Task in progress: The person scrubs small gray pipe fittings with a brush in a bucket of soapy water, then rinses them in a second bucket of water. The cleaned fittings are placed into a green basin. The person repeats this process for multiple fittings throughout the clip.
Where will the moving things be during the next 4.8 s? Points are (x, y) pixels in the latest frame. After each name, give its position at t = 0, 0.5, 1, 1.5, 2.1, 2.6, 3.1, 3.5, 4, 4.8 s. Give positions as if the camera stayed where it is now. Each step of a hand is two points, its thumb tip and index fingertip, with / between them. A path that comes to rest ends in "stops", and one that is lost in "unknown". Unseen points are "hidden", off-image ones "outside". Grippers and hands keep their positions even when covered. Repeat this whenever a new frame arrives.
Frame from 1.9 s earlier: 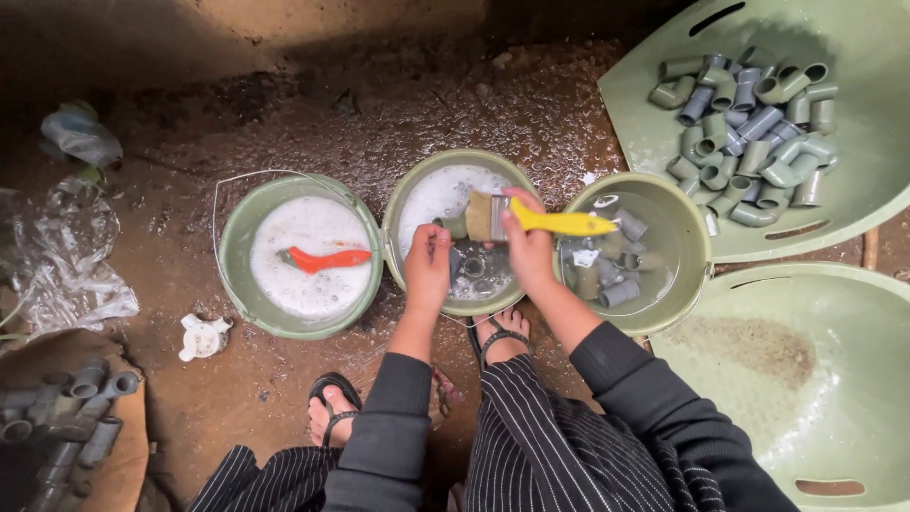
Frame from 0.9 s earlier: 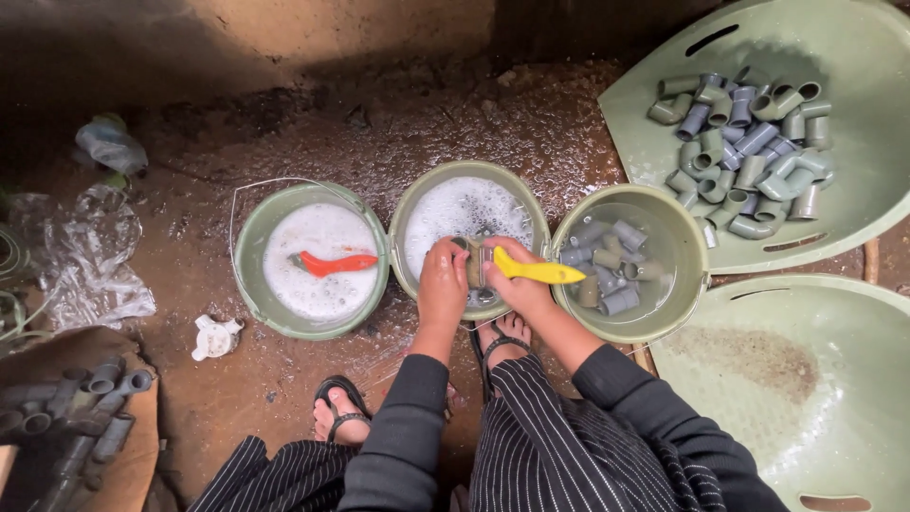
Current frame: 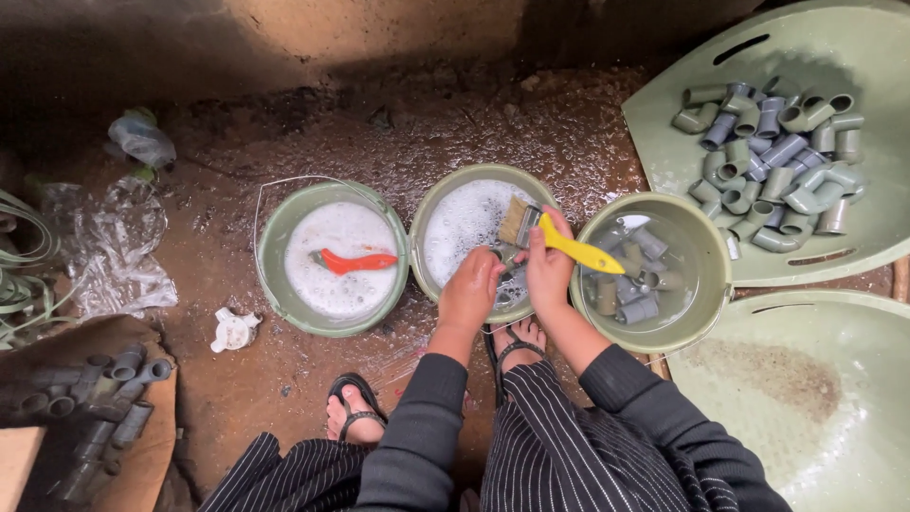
yellow-handled paintbrush: (555, 239) (510, 273) (529, 276) (534, 261) (548, 245) (529, 263) (499, 255) (519, 253) (522, 239) (532, 259)
gray-green elbow pipe fitting: (500, 260) (472, 238) (473, 250) (474, 250) (470, 245) (456, 252) (453, 249) (460, 254) (473, 243) (484, 248)
left hand: (502, 264)/(492, 267) (457, 249)/(454, 254) (465, 247)/(461, 249) (478, 254)/(460, 253) (472, 253)/(453, 237) (460, 247)/(436, 224) (461, 246)/(435, 231) (469, 257)/(458, 229) (478, 253)/(468, 227) (489, 276)/(490, 253)
right hand: (535, 228)/(541, 210) (487, 277)/(486, 260) (499, 266)/(499, 248) (508, 252)/(508, 232) (530, 233)/(528, 214) (495, 265)/(494, 245) (485, 253)/(487, 236) (498, 250)/(508, 228) (508, 245)/(509, 226) (516, 265)/(519, 245)

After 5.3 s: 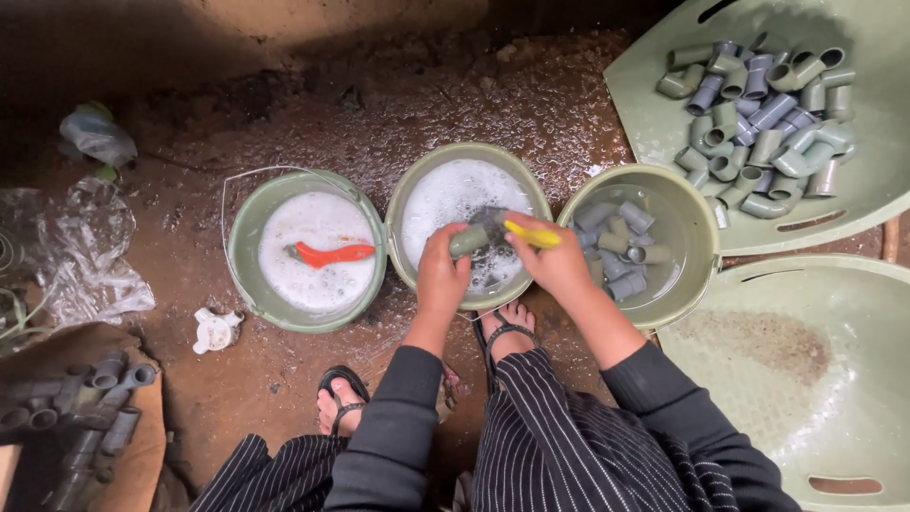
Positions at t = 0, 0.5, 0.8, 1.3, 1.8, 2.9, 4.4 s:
yellow-handled paintbrush: (523, 232) (574, 219) (584, 222) (532, 241) (533, 244) (526, 281) (538, 248)
gray-green elbow pipe fitting: (471, 239) (488, 245) hidden hidden hidden hidden hidden
blue-gray pipe fitting: hidden hidden hidden hidden (477, 253) (464, 239) (464, 262)
left hand: (467, 256)/(461, 228) (504, 262)/(481, 224) (534, 260)/(531, 234) (466, 257)/(463, 249) (462, 237)/(471, 226) (447, 230)/(479, 225) (439, 231)/(469, 235)
right hand: (505, 239)/(505, 218) (541, 212)/(546, 189) (552, 215)/(557, 185) (515, 246)/(510, 218) (493, 238)/(499, 213) (482, 275)/(484, 255) (491, 250)/(495, 231)

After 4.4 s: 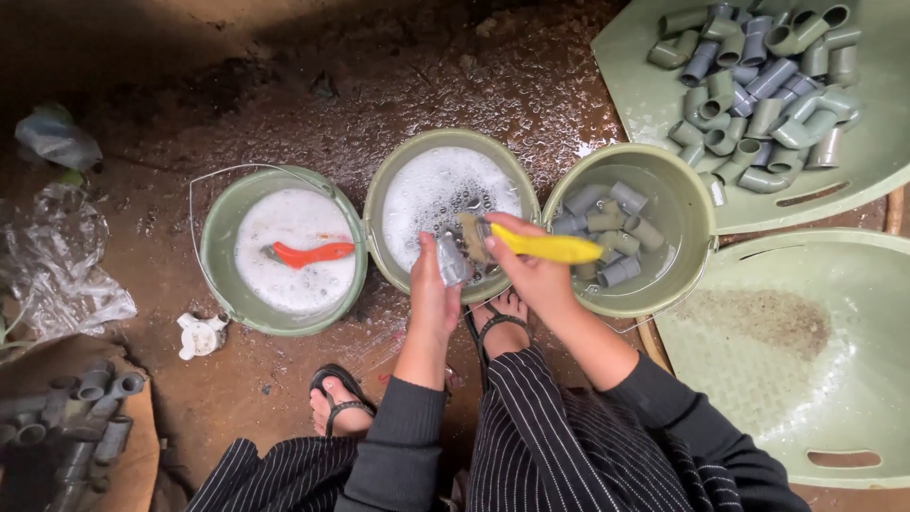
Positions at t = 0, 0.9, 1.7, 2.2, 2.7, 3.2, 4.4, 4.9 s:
yellow-handled paintbrush: (526, 245) (471, 257) (145, 290) (132, 313) (106, 397) (204, 307) (146, 390) (173, 339)
blue-gray pipe fitting: (451, 260) hidden (155, 312) (95, 364) (129, 343) (173, 295) (162, 303) (145, 341)
left hand: (422, 230)/(455, 231) (353, 230)/(386, 217) outside/(108, 249) outside/(114, 318) (1, 339)/(119, 292) (84, 304)/(170, 252) (58, 321)/(176, 260) (4, 350)/(164, 300)
right hand: (477, 248)/(480, 229) (424, 267)/(430, 215) (1, 389)/(103, 285) (57, 392)/(70, 327) (29, 489)/outside (131, 373)/(67, 304) (106, 427)/(5, 408) (92, 415)/(66, 332)

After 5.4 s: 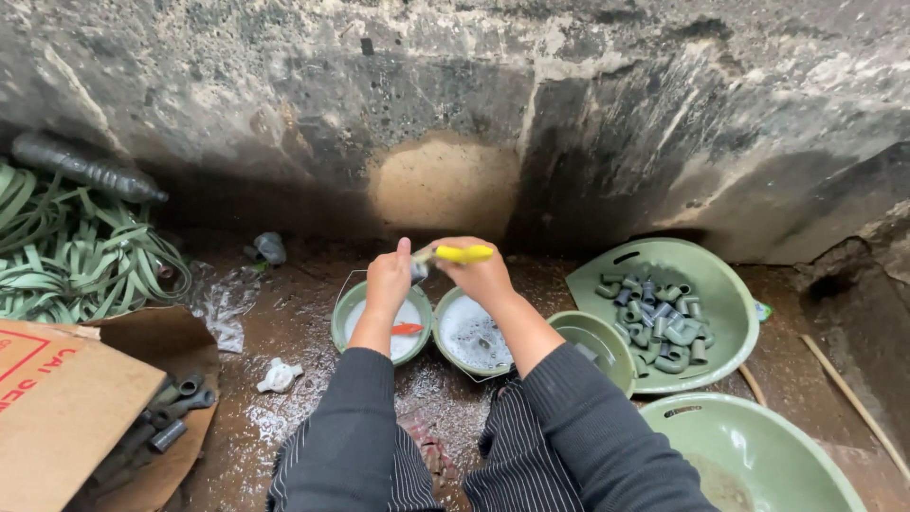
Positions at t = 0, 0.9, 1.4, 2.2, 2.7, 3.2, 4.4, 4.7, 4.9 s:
yellow-handled paintbrush: (449, 253) (513, 283) (567, 276) (536, 307) (498, 326) (510, 314) (512, 317) (523, 310) (508, 326)
blue-gray pipe fitting: (418, 269) (489, 305) (517, 318) (587, 331) stops
left hand: (407, 238)/(422, 267) (479, 375)/(474, 367) (529, 326)/(521, 311) (474, 329)/(477, 330) (476, 304)/(462, 300) (471, 303)/(473, 301) (474, 305)/(481, 313) (468, 299)/(487, 308) (452, 309)/(475, 317)
right hand: (436, 267)/(434, 249) (509, 294)/(518, 296) (546, 272)/(554, 279) (516, 303)/(519, 297) (482, 330)/(482, 312) (488, 321)/(490, 305) (490, 316)/(491, 301) (500, 309)/(503, 297) (486, 325)/(486, 311)

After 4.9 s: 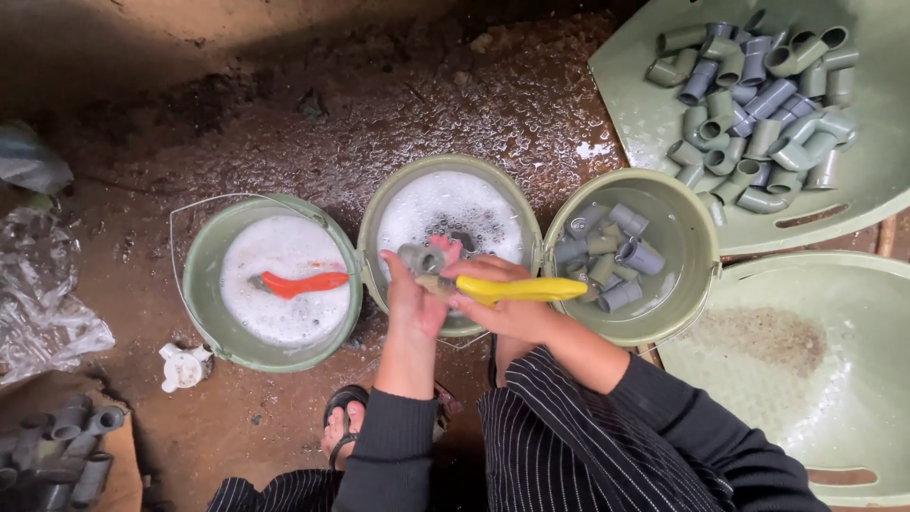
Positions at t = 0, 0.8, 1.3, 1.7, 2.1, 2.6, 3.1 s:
yellow-handled paintbrush: (492, 290) (538, 242) (498, 260) (564, 223) (551, 233) (527, 244) (525, 234)
small gray pipe fitting: (422, 260) (451, 260) (455, 269) (498, 276) hidden hidden hidden
left hand: (383, 245)/(430, 234) (468, 272)/(430, 214) (460, 279)/(431, 219) (522, 294)/(484, 229) (467, 271)/(464, 263) (437, 269)/(441, 259) (455, 286)/(454, 266)
right hand: (449, 296)/(444, 271) (488, 254)/(494, 229) (489, 252)/(475, 248) (523, 224)/(522, 203) (512, 242)/(510, 209) (499, 252)/(492, 221) (498, 246)/(497, 213)

